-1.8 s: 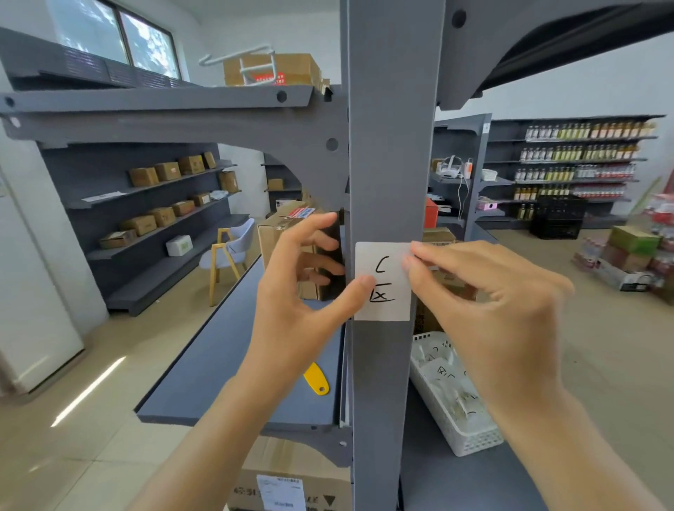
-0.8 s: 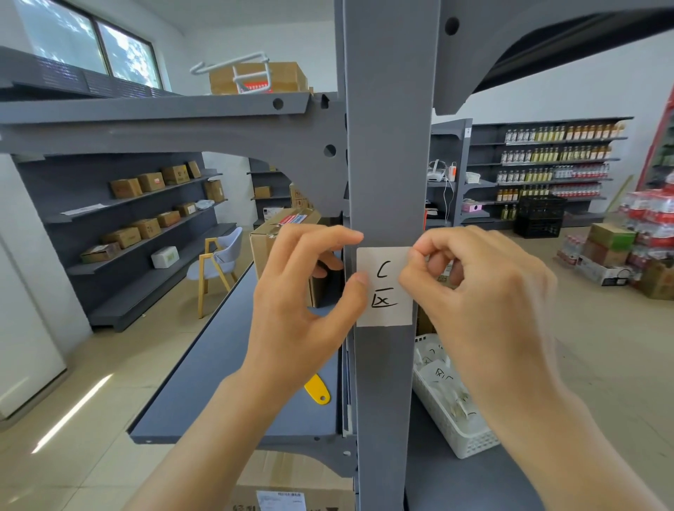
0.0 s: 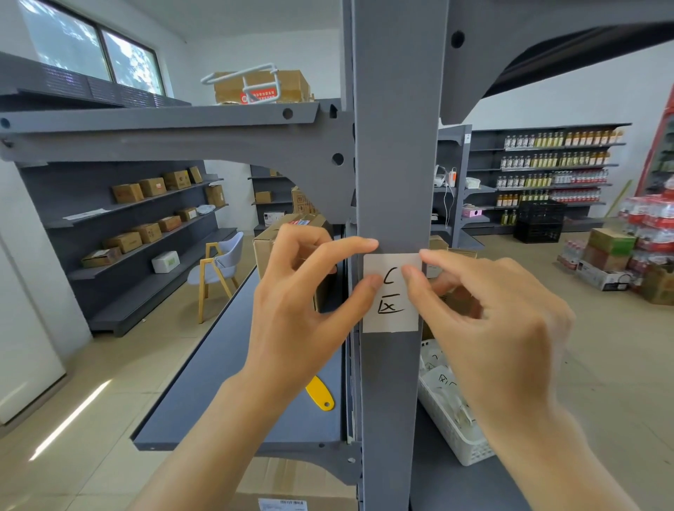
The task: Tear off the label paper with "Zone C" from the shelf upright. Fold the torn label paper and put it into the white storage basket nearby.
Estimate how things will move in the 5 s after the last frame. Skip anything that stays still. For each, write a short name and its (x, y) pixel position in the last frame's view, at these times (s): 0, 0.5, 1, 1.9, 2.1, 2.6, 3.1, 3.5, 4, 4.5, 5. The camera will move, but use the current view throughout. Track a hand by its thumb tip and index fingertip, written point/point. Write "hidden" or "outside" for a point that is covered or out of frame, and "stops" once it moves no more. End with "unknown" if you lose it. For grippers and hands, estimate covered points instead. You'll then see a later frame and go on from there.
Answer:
white label marked Zone C: (391, 293) (390, 293) (390, 300) (385, 307) (367, 251) (380, 251) (390, 323) (372, 347) (388, 360) (402, 357) (461, 351)
left hand: (374, 277)/(367, 237) (373, 275)/(366, 237) (377, 269)/(378, 248) (364, 284)/(340, 265) (341, 230)/(322, 215) (365, 276)/(348, 234) (362, 330)/(363, 309) (379, 345)/(363, 305) (355, 361)/(379, 370) (384, 344)/(364, 333) (458, 336)/(445, 330)
right hand: (427, 264)/(433, 256) (427, 260)/(422, 269) (420, 280)/(420, 285) (393, 281)/(394, 283) (378, 250)/(406, 187) (396, 251)/(386, 220) (386, 329)/(383, 304) (381, 345)/(384, 341) (422, 358)/(389, 372) (396, 352)/(403, 321) (461, 344)/(459, 319)

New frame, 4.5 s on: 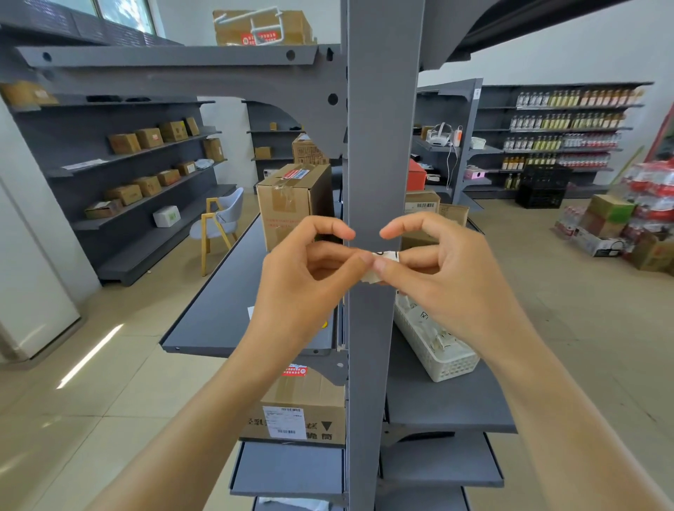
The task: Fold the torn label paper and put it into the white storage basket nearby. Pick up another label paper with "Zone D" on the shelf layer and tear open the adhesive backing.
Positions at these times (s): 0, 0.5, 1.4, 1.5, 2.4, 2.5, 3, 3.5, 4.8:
white label marked Zone C: (379, 264) (429, 264) (449, 307) (452, 304) hidden hidden hidden hidden hidden
white label marked Zone D: (252, 313) (252, 313) (252, 313) (252, 313) (252, 313) (252, 313) (252, 313) (261, 312) (258, 282)
left hand: (366, 254)/(350, 242) (425, 251)/(411, 239) (447, 273)/(440, 255) (442, 273)/(437, 258) (236, 238)/(242, 214) (212, 243)/(214, 218) (254, 305)/(245, 293) (262, 312)/(254, 299) (223, 273)/(229, 288)
right hand: (374, 258)/(381, 235) (427, 258)/(428, 240) (446, 313)/(441, 301) (450, 309)/(441, 293) (319, 259)/(317, 243) (289, 256)/(282, 233) (268, 306)/(274, 293) (262, 303)/(264, 294) (255, 266)/(258, 244)

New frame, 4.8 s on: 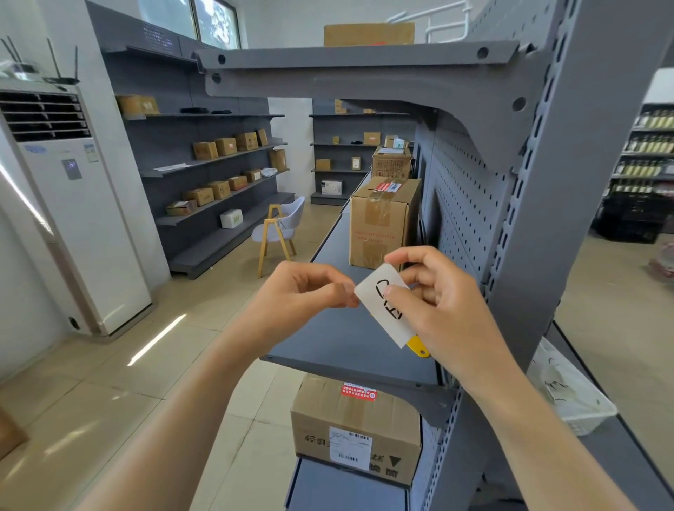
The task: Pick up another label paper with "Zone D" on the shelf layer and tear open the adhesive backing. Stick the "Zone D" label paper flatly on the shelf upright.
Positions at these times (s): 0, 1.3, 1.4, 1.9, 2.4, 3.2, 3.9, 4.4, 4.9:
white label marked Zone D: (388, 303) (374, 314) (374, 315) (408, 272) (459, 258) outside outside outside outside
translucent label backing paper: hidden hidden hidden (372, 274) (324, 259) outside (568, 354) hidden hidden
left hand: (346, 288)/(358, 306) (359, 282)/(365, 291) (360, 286)/(367, 291) (337, 273)/(358, 287) (316, 229)/(334, 238) outside (561, 339)/(560, 344) outside outside
right hand: (384, 285)/(387, 261) (362, 287)/(357, 289) (367, 289)/(360, 286) (438, 266)/(422, 274) (512, 248)/(504, 271) outside outside outside outside

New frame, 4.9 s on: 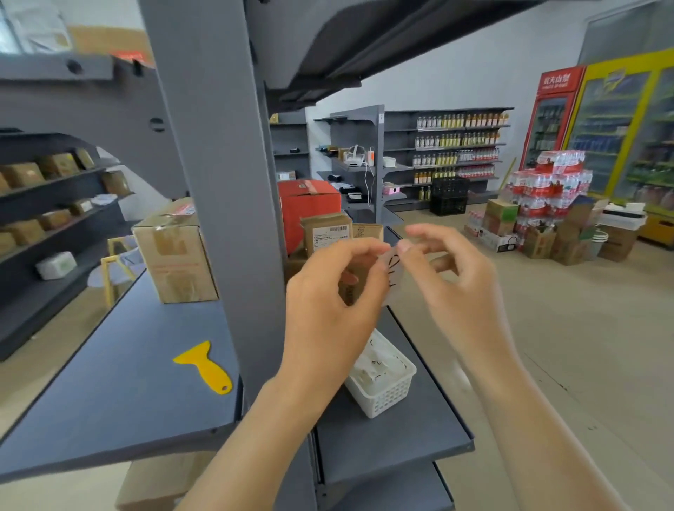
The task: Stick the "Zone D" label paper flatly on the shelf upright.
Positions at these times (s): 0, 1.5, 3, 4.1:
white label marked Zone D: (391, 274) (239, 289) (238, 284) (250, 280)
left hand: (382, 261)/(386, 248) (221, 249)/(196, 259) (222, 252)/(181, 246) (253, 315)/(205, 287)
right hand: (404, 244)/(399, 233) (245, 243)/(289, 227) (250, 242)/(294, 247) (251, 315)/(288, 300)

